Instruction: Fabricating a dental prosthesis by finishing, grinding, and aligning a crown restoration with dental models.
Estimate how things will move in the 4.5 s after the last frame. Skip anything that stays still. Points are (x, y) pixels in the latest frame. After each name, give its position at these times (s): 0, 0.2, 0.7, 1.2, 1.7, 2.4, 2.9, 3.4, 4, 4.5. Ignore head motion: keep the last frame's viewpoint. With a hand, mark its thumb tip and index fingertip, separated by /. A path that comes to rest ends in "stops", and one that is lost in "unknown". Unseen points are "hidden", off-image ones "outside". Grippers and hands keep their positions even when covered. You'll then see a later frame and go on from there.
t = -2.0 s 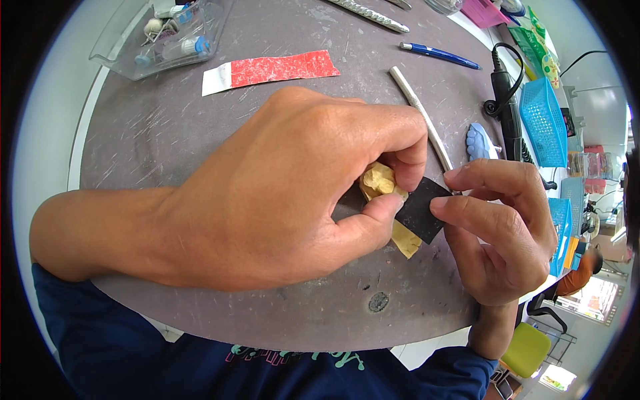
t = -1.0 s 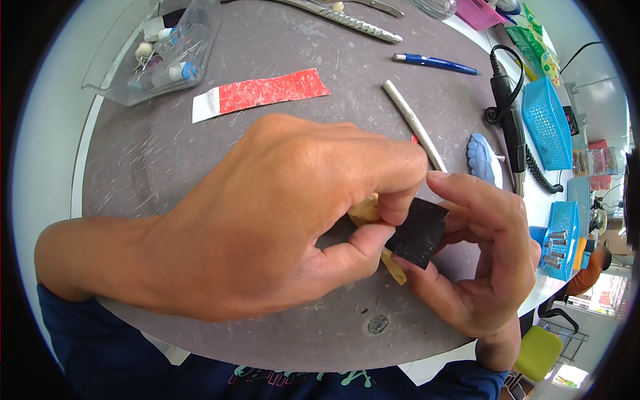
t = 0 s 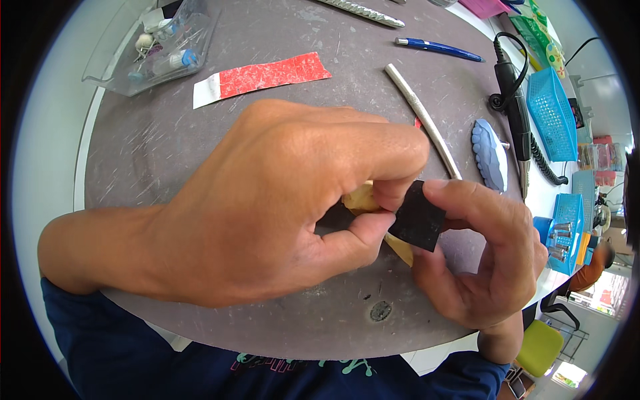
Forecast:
yellow dental model: (380, 218) (386, 222) (376, 225) (383, 218) (388, 218) (353, 159) (393, 132) (414, 140) (429, 167) (428, 166)
small dark square sheet: (418, 216) (418, 217) (416, 215) (426, 214) (479, 174) (546, 208) (453, 200) stops
left hand: (352, 213)/(374, 201) (359, 209)/(380, 199) (367, 230)/(357, 210) (369, 204)/(368, 192) (351, 217)/(383, 188) (336, 192)/(393, 139) (415, 108)/(396, 64) (413, 148)/(411, 77) (418, 196)/(427, 97) (425, 193)/(424, 106)
right hand: (426, 233)/(443, 186) (438, 223)/(438, 198) (439, 213)/(440, 202) (453, 209)/(451, 203) (499, 178)/(494, 162) (537, 188)/(539, 181) (498, 167)/(513, 141) (498, 176)/(519, 140) (448, 235)/(471, 188) (445, 226)/(466, 181)

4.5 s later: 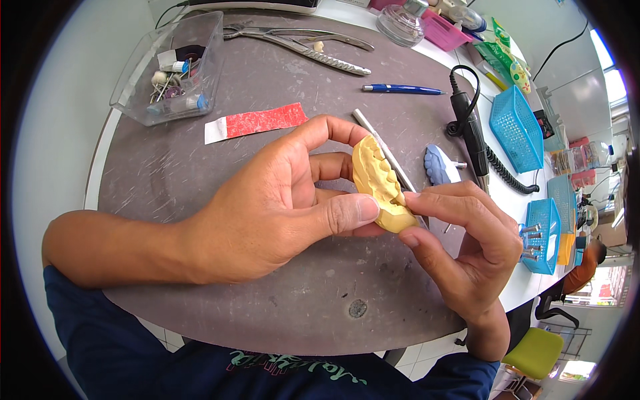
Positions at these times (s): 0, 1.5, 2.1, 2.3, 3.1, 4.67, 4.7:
blue dental model: (441, 167) (441, 167) (454, 163) (430, 178) (422, 184) (404, 174) (403, 174)
left hand: (375, 204)/(378, 142) (374, 199)/(382, 141) (374, 198)/(386, 136) (381, 204)/(392, 142) (387, 210)/(397, 150) (384, 232)/(374, 168) (385, 232)/(375, 169)
right hand: (402, 232)/(411, 195) (417, 224)/(435, 178) (448, 190)/(465, 143) (427, 211)/(448, 148) (424, 214)/(435, 154) (381, 239)/(414, 151) (383, 239)/(414, 151)

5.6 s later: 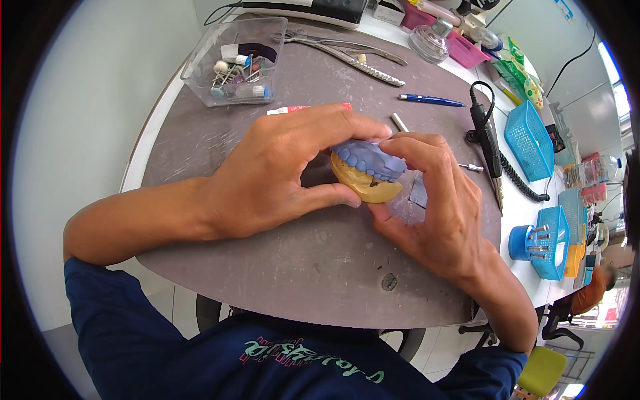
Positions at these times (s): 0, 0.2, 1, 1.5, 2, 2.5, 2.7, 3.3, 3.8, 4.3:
blue dental model: (368, 160) (364, 162) (367, 170) (363, 164) (359, 165) (358, 168) (363, 168) (356, 165) stops
red and blue articulating paper strip: (309, 107) (309, 107) (308, 111) (306, 108) (436, 104) (405, 181) (405, 184) (402, 184) (392, 190) (376, 199)
left hand: (351, 197)/(379, 133) (348, 198)/(369, 148) (346, 197)/(383, 155) (345, 199)/(375, 157) (336, 195)/(375, 159) (326, 188)/(366, 162) (327, 186)/(366, 159) (330, 185)/(348, 158) (327, 185)/(342, 163) (326, 183)/(342, 163)
right hand: (386, 198)/(392, 144) (378, 203)/(388, 152) (347, 111)/(346, 96) (329, 114)/(333, 99) (439, 108)/(434, 102) (417, 175)/(406, 163) (414, 177)/(407, 164) (408, 176)/(404, 170) (397, 184)/(395, 178) (386, 196)/(384, 186)

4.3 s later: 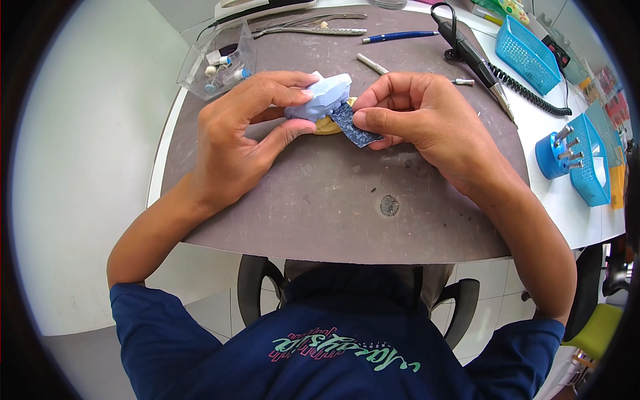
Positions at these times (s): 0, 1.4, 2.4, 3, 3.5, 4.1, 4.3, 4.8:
yellow dental model: (328, 122) (328, 123) (348, 98) (339, 97) (334, 94) (336, 100) (337, 101) (341, 108)
blue dental model: (320, 98) (326, 102) (375, 86) (372, 94) (367, 96) (366, 97) (371, 98) (373, 100)
red and blue articulating paper strip: (348, 122) (352, 135) (371, 128) (363, 129) (347, 118) (352, 140) (362, 138) (370, 146)
left hand: (303, 124)/(305, 98) (317, 136)/(298, 84) (344, 103)/(342, 81) (327, 89)/(343, 82) (314, 91)/(346, 87) (326, 100)/(347, 89) (333, 103)/(343, 90) (334, 119)/(342, 96)
right hand: (360, 118)/(362, 114) (353, 101)/(347, 86) (373, 102)/(374, 70) (365, 100)/(368, 72) (367, 93)/(362, 72) (364, 113)/(364, 71) (366, 117)/(369, 73) (367, 134)/(371, 76)

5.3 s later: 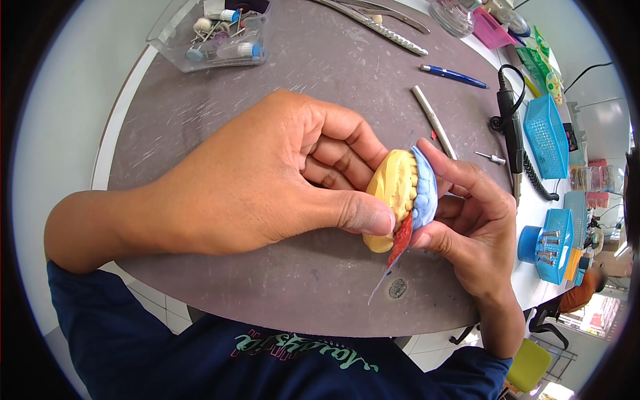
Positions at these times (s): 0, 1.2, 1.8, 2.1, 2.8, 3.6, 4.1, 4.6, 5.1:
yellow dental model: (391, 197) (381, 191) (390, 181) (389, 180) (391, 183) (395, 190) stops
blue dental model: (423, 190) (412, 193) (419, 182) (419, 181) (423, 180) (427, 174) (425, 182) (427, 181) (423, 186)
red and blue articulating paper strip: (399, 245) (367, 242) (382, 238) (389, 230) (389, 238) (415, 242) (402, 245) (403, 242) (381, 248)
left hand: (399, 231)/(383, 183) (397, 214)/(392, 170) (398, 206)/(399, 169) (395, 206)/(397, 166) (402, 206)/(396, 168) (405, 219)/(389, 172) stops
right hand: (408, 259)/(417, 147) (401, 245)/(409, 144) (413, 225)/(417, 134) (415, 221)/(418, 133) (411, 234)/(423, 132) (427, 223)/(418, 135) (419, 232)/(423, 133) (422, 232)/(425, 130) (411, 233)/(419, 141)

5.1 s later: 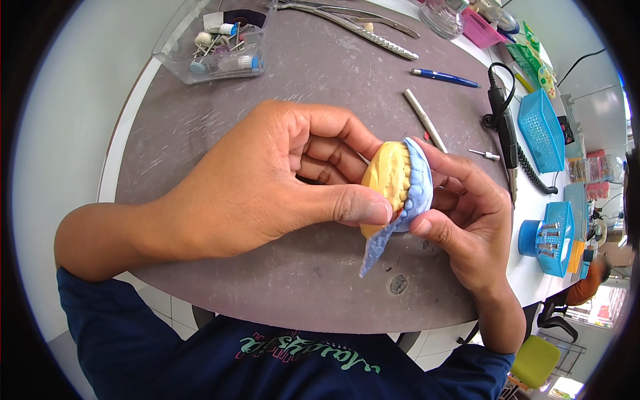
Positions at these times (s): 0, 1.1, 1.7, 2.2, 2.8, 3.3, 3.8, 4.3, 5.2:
yellow dental model: (386, 187) (378, 175) (387, 159) (392, 179) stops
blue dental model: (417, 184) (408, 179) (464, 162) (434, 181) (428, 183) (425, 181) (424, 181) stops
red and blue articulating paper strip: (378, 242) (375, 216) (402, 237) stops
left hand: (397, 215)/(385, 171) (387, 177)/(378, 156) (395, 162)/(392, 101) (403, 183)/(397, 135) (402, 190)/(391, 137) (402, 185)/(387, 133) (396, 184)/(388, 135) (385, 177)/(390, 130) (387, 183)/(384, 132)
right hand: (407, 228)/(412, 141) (419, 200)/(413, 136) (465, 202)/(462, 120) (443, 225)/(434, 132) (440, 218)/(431, 129) (432, 218)/(429, 129) (432, 219)/(427, 129) (428, 211)/(434, 127) (431, 212)/(427, 130)

